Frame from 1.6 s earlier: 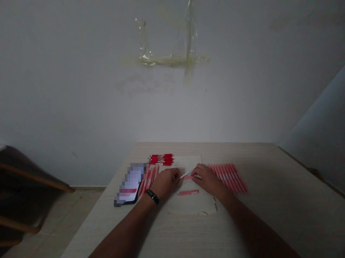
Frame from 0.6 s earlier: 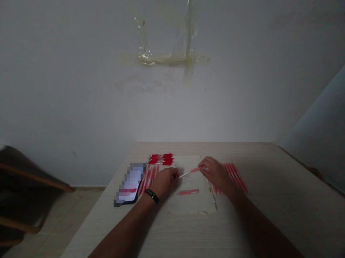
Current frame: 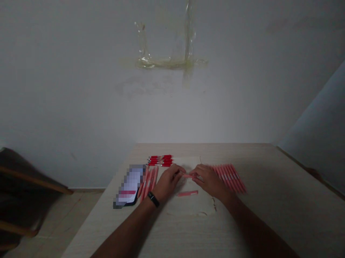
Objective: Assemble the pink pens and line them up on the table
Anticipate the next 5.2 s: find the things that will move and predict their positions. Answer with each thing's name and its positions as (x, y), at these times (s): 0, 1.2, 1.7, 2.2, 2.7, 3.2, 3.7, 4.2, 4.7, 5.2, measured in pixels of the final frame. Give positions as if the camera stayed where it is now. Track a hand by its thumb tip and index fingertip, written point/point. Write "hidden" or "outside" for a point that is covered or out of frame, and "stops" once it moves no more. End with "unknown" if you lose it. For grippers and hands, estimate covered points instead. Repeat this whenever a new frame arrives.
pink pen: (187, 176) (198, 170) (196, 169) (189, 174) (189, 176) (189, 175) (189, 176) (188, 175) (178, 171) (179, 172)
pink pen barrel: (188, 193) (184, 176) (180, 173) hidden hidden hidden hidden hidden hidden hidden
right hand: (192, 180)/(191, 178) (199, 172)/(197, 171) (203, 171)/(200, 171) (201, 172)/(199, 172) (197, 173)/(196, 175) (197, 174)/(199, 177) (196, 174)/(198, 177) (196, 170)/(199, 181) (195, 176)/(191, 174) (193, 178)/(191, 178)

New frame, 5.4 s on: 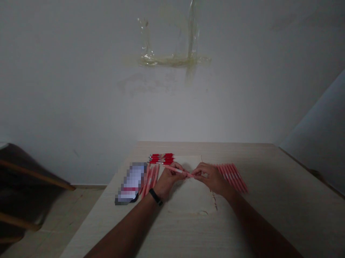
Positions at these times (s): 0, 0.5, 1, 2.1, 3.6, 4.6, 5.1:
pink pen: (180, 171) (182, 173) (197, 171) (198, 174) (182, 169) (184, 171) (210, 163)
left hand: (187, 174)/(183, 173) (188, 174)/(185, 174) (187, 182)/(187, 173) (184, 196)/(188, 178) (176, 162)/(180, 165) (182, 168)/(185, 170) (187, 175)/(187, 169)
right hand: (194, 176)/(192, 177) (193, 177)/(192, 176) (205, 163)/(204, 163) (197, 172)/(197, 178) (195, 177)/(193, 175) (192, 179)/(190, 178) (214, 170)/(215, 169)

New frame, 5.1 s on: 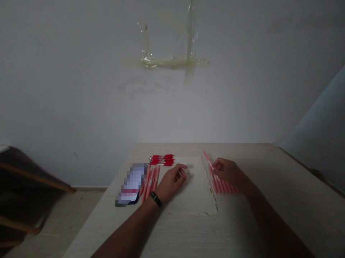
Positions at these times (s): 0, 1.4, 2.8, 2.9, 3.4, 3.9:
pink pen: (210, 164) (247, 179) stops
left hand: (187, 176)/(188, 170) (186, 182)/(189, 175) (160, 173)/(156, 172) (159, 173)/(156, 172) (152, 169)/(151, 168) (151, 170)/(151, 170)
right hand: (214, 171)/(215, 170) (247, 179)/(247, 181) (197, 172)/(198, 175) (195, 175)/(196, 178) (197, 178)/(198, 181) (197, 178)/(198, 181)

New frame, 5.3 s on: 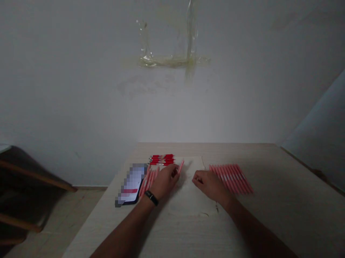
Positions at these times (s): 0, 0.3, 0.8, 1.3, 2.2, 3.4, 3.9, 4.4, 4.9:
pink pen: (180, 168) (181, 171) (189, 175) (189, 178) (189, 177) (193, 182) (202, 173) (202, 173) (198, 180)
pink pen barrel: hidden hidden hidden hidden hidden hidden (186, 179) (193, 195) (189, 195)
white pen refill: hidden hidden hidden hidden hidden (186, 180) (194, 167) (193, 167) (188, 176)
left hand: (178, 174)/(179, 172) (184, 171)/(181, 172) (187, 178)/(186, 176) (187, 178)/(187, 181) (187, 178)/(187, 178) (182, 178)/(182, 176) (189, 180)/(188, 180) (196, 199)/(196, 195) (185, 178)/(187, 176)
right hand: (194, 181)/(195, 183) (191, 181)/(191, 182) (194, 176)/(194, 177) (194, 178)/(196, 181) (194, 178)/(194, 179) (198, 184)/(187, 179) (205, 178)/(197, 171) (206, 177)/(197, 170) (200, 181)/(191, 178)

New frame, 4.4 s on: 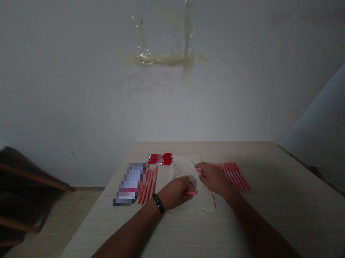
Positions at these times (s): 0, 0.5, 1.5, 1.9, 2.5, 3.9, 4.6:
pink pen: (199, 171) (196, 178) (197, 170) (200, 167) (201, 171) (193, 180) (189, 177)
white pen refill: (191, 165) (186, 174) (188, 175) (189, 173) (189, 175) (187, 185) hidden
left hand: (194, 197)/(194, 193) (183, 176)/(185, 174) (183, 180)/(184, 180) (182, 178)/(182, 179) (179, 180)/(182, 179) (181, 189)/(184, 188) (184, 191)/(184, 189)
right hand: (204, 175)/(195, 168) (198, 179)/(189, 176) (201, 172)/(195, 171) (205, 169)/(198, 166) (200, 173)/(199, 174) (193, 183)/(190, 183) (191, 180)/(187, 179)

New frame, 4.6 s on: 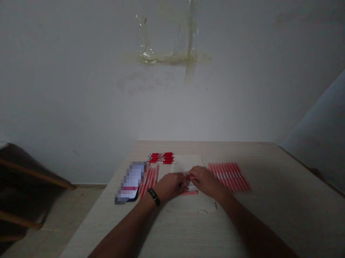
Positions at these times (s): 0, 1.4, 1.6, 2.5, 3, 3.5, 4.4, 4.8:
pink pen barrel: (189, 193) (188, 188) (188, 188) (187, 182) (189, 187) (189, 188) (193, 188) (190, 191)
left hand: (186, 190)/(185, 188) (184, 191)/(186, 189) (184, 191)/(187, 188) (185, 186)/(185, 184) (186, 189)/(187, 190) (185, 190)/(188, 189) (193, 186)/(191, 185) (190, 181)/(188, 183)
right hand: (192, 179)/(188, 179) (196, 193)/(195, 191) (196, 192)/(196, 191) (196, 179)/(197, 179) (197, 188)/(197, 186) (199, 190)/(198, 191) (197, 181)/(196, 181) (193, 182)/(191, 182)

